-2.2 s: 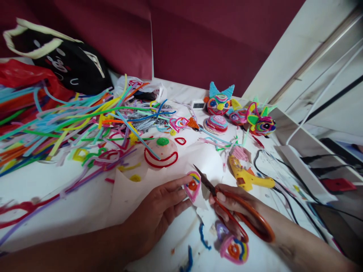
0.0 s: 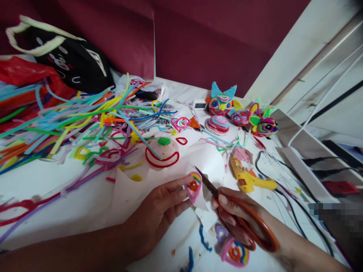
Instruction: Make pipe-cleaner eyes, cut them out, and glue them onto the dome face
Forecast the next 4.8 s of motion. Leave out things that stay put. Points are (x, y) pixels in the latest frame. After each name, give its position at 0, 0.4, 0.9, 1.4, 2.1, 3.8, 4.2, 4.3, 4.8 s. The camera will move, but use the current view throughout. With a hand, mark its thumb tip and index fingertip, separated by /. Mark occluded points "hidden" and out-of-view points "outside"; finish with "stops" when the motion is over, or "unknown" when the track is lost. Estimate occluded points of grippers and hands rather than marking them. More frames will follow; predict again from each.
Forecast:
orange-handled scissors: (230, 209) (231, 207) (232, 202) (229, 198) (231, 190) (226, 177) (224, 175) stops
white paper sheet: (208, 171) (207, 171) (207, 171) (206, 169) (207, 169) (204, 178) stops
right hand: (219, 195)/(222, 207) (220, 197)/(229, 212) (221, 194)/(223, 206) (218, 191)/(220, 203) (221, 186)/(224, 199) (220, 179)/(225, 186) (217, 177)/(218, 183) (216, 177)/(219, 185) (215, 175)/(220, 185)

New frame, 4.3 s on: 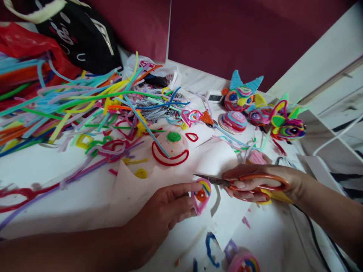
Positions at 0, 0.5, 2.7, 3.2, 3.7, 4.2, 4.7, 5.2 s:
orange-handled scissors: (241, 185) (239, 185) (242, 186) (242, 196) (243, 209) (244, 224) (244, 214) (247, 194)
white paper sheet: (219, 188) (217, 186) (220, 196) (222, 198) (227, 190) (224, 183) (217, 179) (223, 170)
left hand: (204, 199)/(208, 188) (201, 196)/(205, 186) (203, 217)/(203, 212) (205, 215)/(204, 206) (200, 204)/(200, 184) (209, 217)/(209, 183) (201, 191)/(208, 184) (208, 165)/(192, 171)

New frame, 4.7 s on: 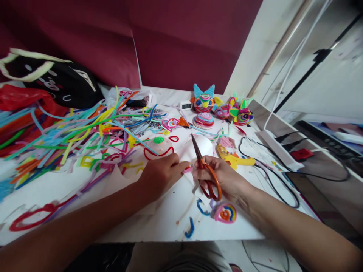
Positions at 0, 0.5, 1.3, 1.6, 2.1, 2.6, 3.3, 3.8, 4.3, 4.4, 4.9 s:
orange-handled scissors: (206, 169) (215, 164) (207, 169) (207, 170) (206, 170) (206, 170) (203, 172) (203, 173) stops
white paper sheet: (192, 159) (194, 152) stops
left hand: (182, 168)/(188, 165) (183, 151)/(175, 159) (183, 161)/(181, 165) (183, 161)/(184, 165) (183, 162)/(186, 163) (184, 163)/(184, 168) (185, 165)/(180, 172) (186, 167)/(182, 173) (186, 168)/(181, 174) (187, 168)/(182, 174) (187, 170)/(181, 178)
right hand: (192, 174)/(198, 167) (207, 169)/(210, 161) (203, 171)/(203, 162) (203, 170)/(204, 163) (201, 171)/(203, 165) (201, 170)/(203, 166) (196, 174)/(201, 168) (197, 173)/(201, 170) (196, 175)/(201, 170) (196, 175)/(201, 171) (196, 176)/(202, 173)

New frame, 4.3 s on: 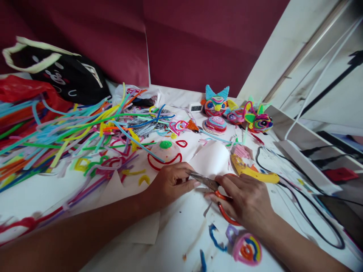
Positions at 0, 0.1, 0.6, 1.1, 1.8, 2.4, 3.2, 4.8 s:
orange-handled scissors: (218, 190) (219, 191) (219, 194) (236, 184) (276, 242) outside outside outside
pink rainbow pipe-cleaner eye: hidden hidden hidden (200, 191) (206, 197) (202, 190) (208, 194) (200, 206)
white paper sheet: (209, 166) (210, 165) (212, 164) (213, 172) (212, 177) (215, 174) (221, 174) (227, 189)
left hand: (198, 182)/(192, 189) (199, 183)/(192, 190) (200, 185)/(191, 194) (202, 201)/(212, 185) (186, 198)/(193, 186) (188, 185)/(185, 189) (204, 188)/(211, 190) (198, 198)/(199, 197)
right hand: (211, 192)/(216, 186) (210, 192)/(216, 187) (211, 195)/(217, 189) (221, 187)/(228, 183) (250, 239)/(259, 246) (219, 266)/outside outside outside

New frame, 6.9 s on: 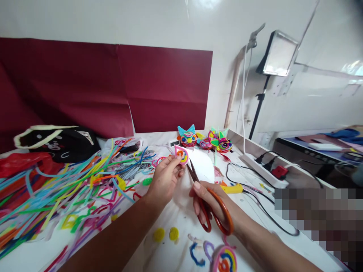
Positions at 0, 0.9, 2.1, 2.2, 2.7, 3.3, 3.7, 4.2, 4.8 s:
orange-handled scissors: (204, 196) (208, 193) (209, 194) (209, 194) (210, 193) (213, 192) stops
pink rainbow pipe-cleaner eye: (181, 156) (188, 161) (191, 163) (191, 164) (191, 163) (192, 164) stops
white paper sheet: (199, 172) (206, 171) (208, 172) (209, 172) (209, 171) (210, 171) (209, 172) (208, 173) (202, 181)
left hand: (185, 157)/(181, 160) (193, 165)/(187, 165) (195, 168)/(192, 169) (195, 168)/(192, 169) (195, 168)/(192, 169) (195, 168)/(194, 169) (193, 168)/(194, 168) (192, 167)/(192, 168) (191, 169)/(191, 170)
right hand: (195, 182)/(192, 199) (200, 178)/(195, 193) (202, 177)/(198, 194) (202, 177)/(199, 195) (202, 178)/(199, 195) (203, 178)/(205, 197) (203, 178)/(204, 195) (202, 179)/(207, 197) (200, 183)/(211, 199)

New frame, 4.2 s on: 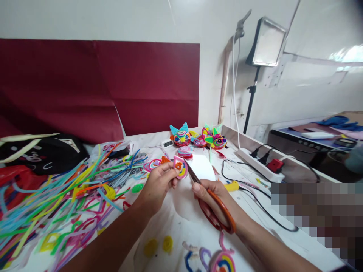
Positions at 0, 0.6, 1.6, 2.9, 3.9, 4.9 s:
orange-handled scissors: (206, 195) (207, 196) (205, 197) (206, 198) (208, 197) (217, 175)
pink rainbow pipe-cleaner eye: (180, 168) (180, 169) (179, 172) (182, 176) (183, 178) (171, 166)
white paper sheet: (199, 175) (193, 185) (189, 193) (190, 197) (190, 199) (197, 194)
left hand: (182, 170)/(182, 171) (181, 172)/(181, 174) (179, 175)/(179, 174) (183, 180)/(184, 180) (183, 182)/(185, 182) (173, 171)/(172, 167)
right hand: (192, 184)/(199, 202) (189, 188)/(203, 204) (189, 189)/(198, 203) (188, 189)/(203, 204) (188, 191)/(205, 205) (208, 177)/(214, 175)

